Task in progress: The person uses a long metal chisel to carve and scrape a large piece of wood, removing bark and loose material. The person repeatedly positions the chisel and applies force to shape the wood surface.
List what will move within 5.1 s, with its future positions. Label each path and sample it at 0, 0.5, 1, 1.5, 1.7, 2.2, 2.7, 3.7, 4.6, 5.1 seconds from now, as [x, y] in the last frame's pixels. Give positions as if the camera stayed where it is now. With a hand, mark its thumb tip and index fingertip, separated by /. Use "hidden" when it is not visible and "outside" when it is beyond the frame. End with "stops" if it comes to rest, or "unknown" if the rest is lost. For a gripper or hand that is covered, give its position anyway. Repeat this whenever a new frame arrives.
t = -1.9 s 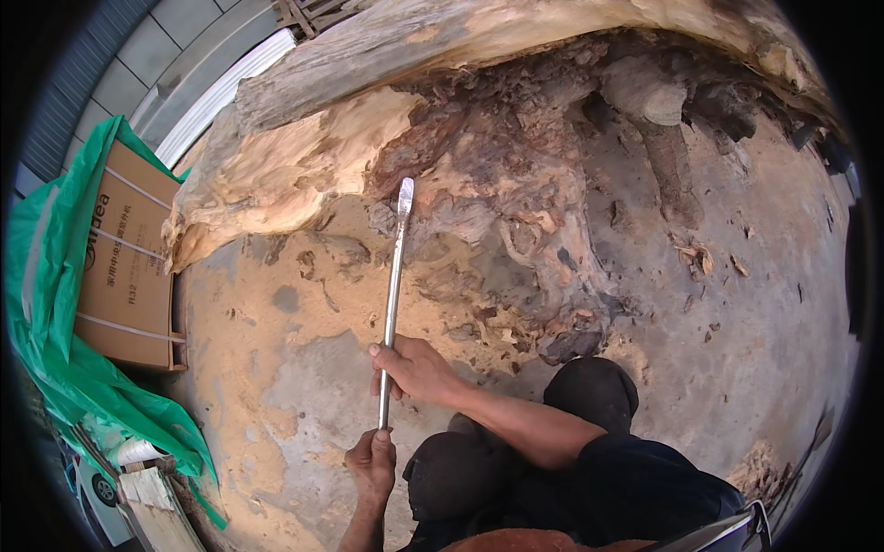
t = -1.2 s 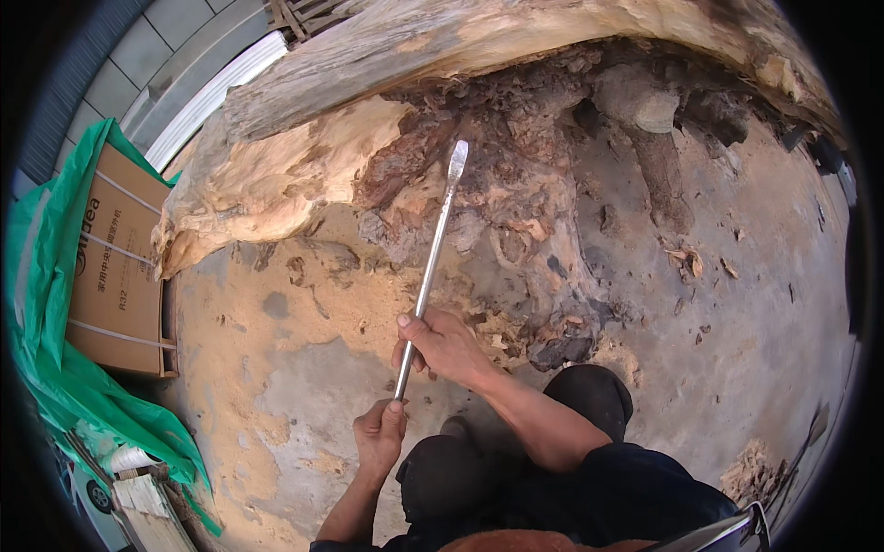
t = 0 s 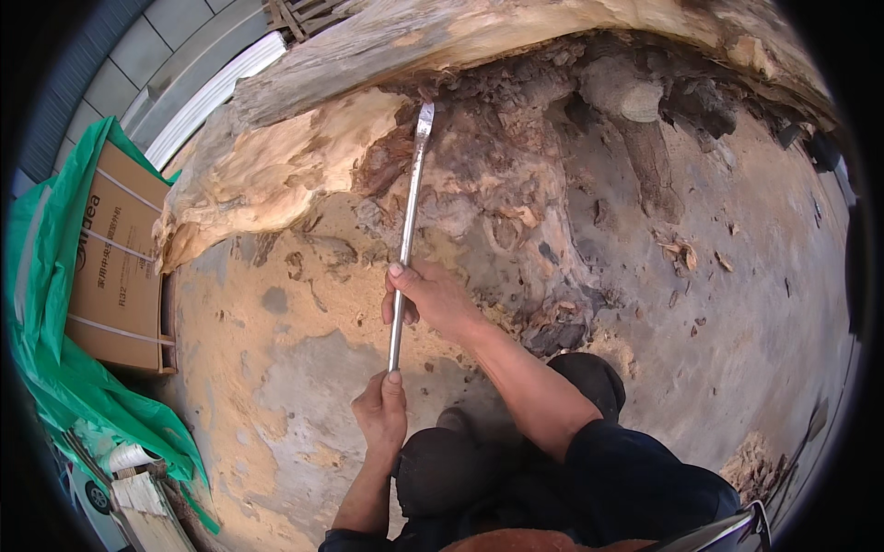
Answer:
long metal chisel bar: [405, 259] [397, 296] [382, 296] [395, 284] [388, 298] [399, 254] [406, 310] [382, 315] [368, 326] [379, 310]
left hand: [393, 375]/[399, 379] [383, 410]/[393, 417] [367, 433]/[387, 443] [389, 389]/[403, 393] [375, 412]/[390, 419] [391, 362]/[401, 367] [385, 411]/[402, 422] [368, 440]/[391, 458] [363, 439]/[383, 455] [382, 403]/[397, 411]
right hand: [391, 270]/[393, 299] [383, 298]/[386, 330] [368, 296]/[373, 332] [378, 288]/[388, 314] [371, 299]/[378, 326] [384, 260]/[385, 286] [386, 315]/[390, 337] [364, 327]/[368, 347] [348, 338]/[358, 355] [360, 322]/[366, 337]

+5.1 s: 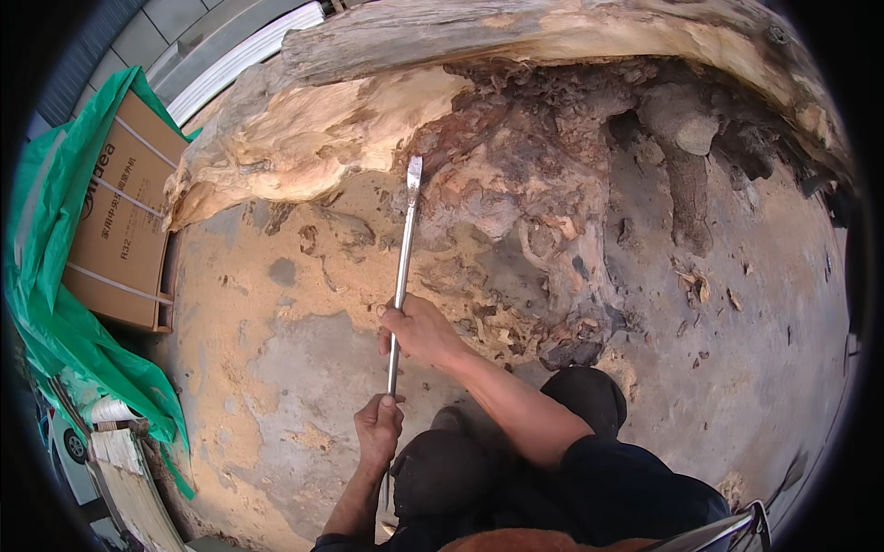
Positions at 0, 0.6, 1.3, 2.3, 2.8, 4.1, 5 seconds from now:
long metal chisel bar: [399, 301] [441, 277] [390, 278] [757, 270] [790, 251] [798, 193] [785, 214]
left hand: [388, 397]/[401, 405] [405, 383]/[410, 383] [342, 385]/[334, 372] [723, 193]/[722, 183] [774, 161]/[782, 149] [692, 132]/[723, 105] [728, 115]/[727, 112]
right hand: [380, 311]/[382, 327] [413, 296]/[412, 308] [409, 266]/[445, 244] unknown

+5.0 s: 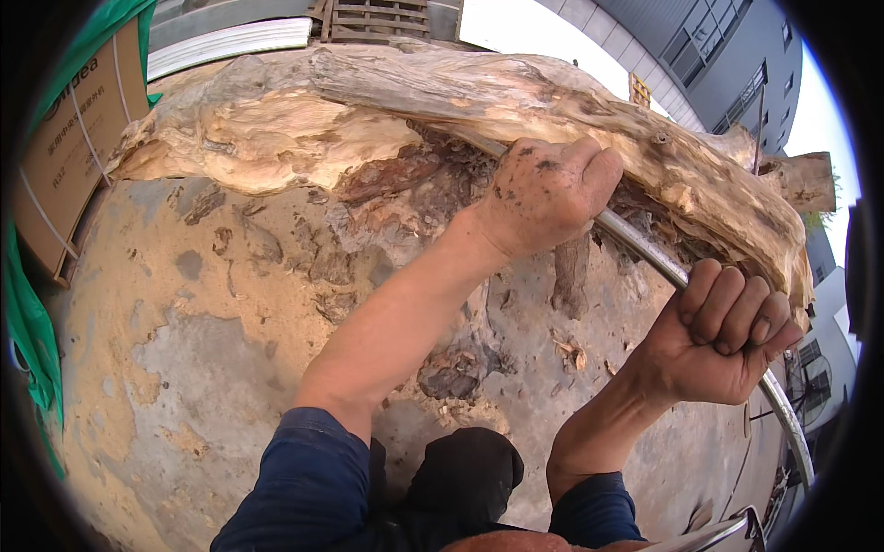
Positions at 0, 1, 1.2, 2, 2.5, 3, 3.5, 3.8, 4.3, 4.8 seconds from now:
long metal chisel bar: [624, 232] [641, 270] [633, 242] [660, 257] [698, 189] [692, 126] [712, 234] [680, 250] [664, 309] [669, 263]
left hand: [597, 180]/[595, 177] [636, 218]/[642, 201] [623, 201]/[623, 192] [651, 200]/[651, 192] [645, 161]/[656, 152] [642, 123]/[643, 113] [515, 154]/[526, 112] [621, 189]/[635, 179] [639, 240]/[639, 233] [646, 201]/[637, 202]
right hand: [802, 328]/[757, 338] [799, 440]/[749, 445] [812, 367]/[756, 377] [819, 411]/[774, 429] unknown

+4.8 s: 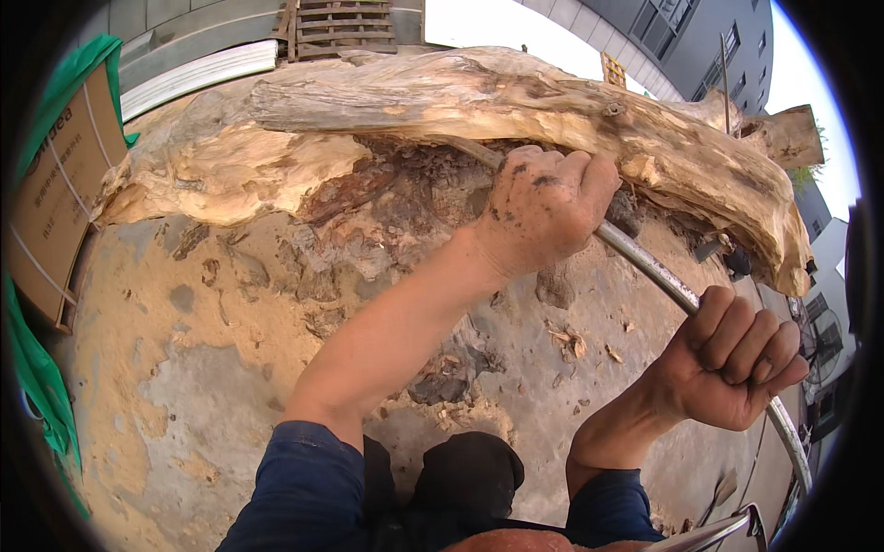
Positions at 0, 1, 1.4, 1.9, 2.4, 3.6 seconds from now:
long metal chisel bar: [633, 251] [635, 124] [580, 295] [610, 318] [636, 289] [685, 232]
left hand: [604, 184]/[592, 188] [565, 99]/[572, 94] [507, 246]/[511, 234] [588, 249]/[596, 241] [613, 224]/[624, 215] [608, 290]/[638, 275]

